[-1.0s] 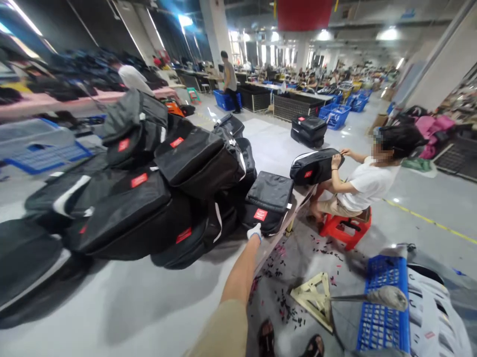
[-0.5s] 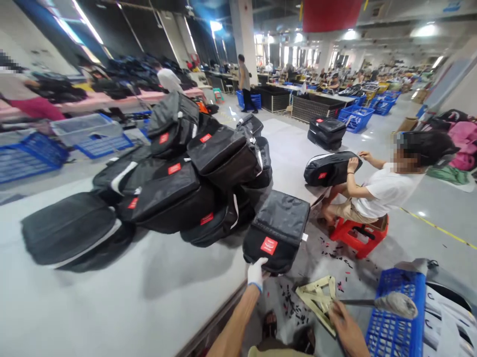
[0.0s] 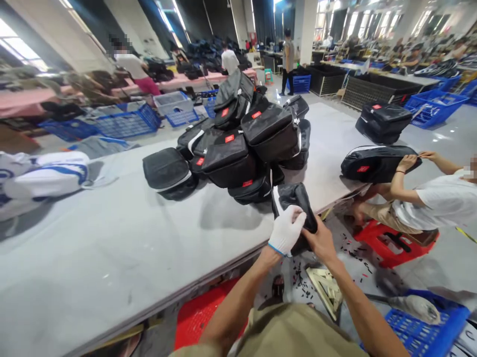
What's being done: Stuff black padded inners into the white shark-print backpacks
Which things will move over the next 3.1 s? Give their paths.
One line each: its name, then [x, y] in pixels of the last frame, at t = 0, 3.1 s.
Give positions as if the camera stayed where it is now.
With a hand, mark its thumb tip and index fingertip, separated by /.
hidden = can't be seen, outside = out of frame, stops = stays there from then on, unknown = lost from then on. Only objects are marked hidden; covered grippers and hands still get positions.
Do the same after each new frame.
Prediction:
inside-out backpack, black lining and white printed shell: [295, 208] [323, 235]
left hand: [300, 214]/[300, 214] [320, 277]/[320, 270]
right hand: [300, 227]/[304, 213] [333, 243]/[340, 241]

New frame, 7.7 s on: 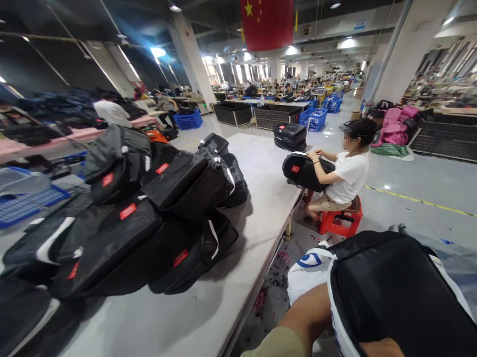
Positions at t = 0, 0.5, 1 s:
inside-out backpack, black lining and white printed shell: hidden [377, 299] [377, 289]

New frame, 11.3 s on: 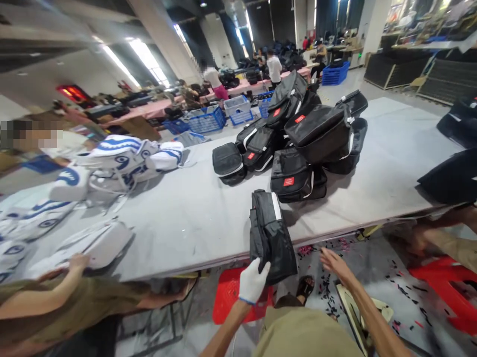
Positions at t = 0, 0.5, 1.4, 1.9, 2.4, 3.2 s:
inside-out backpack, black lining and white printed shell: [271, 236] [278, 277] [328, 219] [328, 216] [325, 219] [367, 286]
left hand: [269, 263]/[265, 264] [277, 319]/[274, 318] [322, 210]/[320, 216] [324, 210]/[320, 216] [304, 217]/[302, 215] [366, 247]/[360, 242]
right hand: [322, 252]/[319, 252] [282, 224]/[284, 232] [345, 237]/[340, 225] [348, 239]/[350, 224] [364, 235]/[360, 247] [385, 275]/[379, 248]

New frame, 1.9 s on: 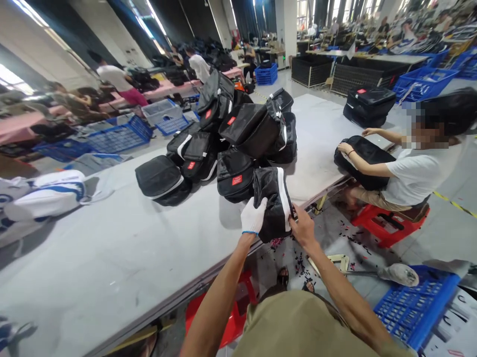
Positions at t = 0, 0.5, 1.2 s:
inside-out backpack, black lining and white printed shell: [271, 202] [273, 206] [303, 245]
left hand: [264, 198]/[264, 204] [249, 211]/[249, 210] [294, 216]/[293, 214]
right hand: [292, 216]/[292, 203] [307, 208]/[307, 220] [315, 232]/[306, 213]

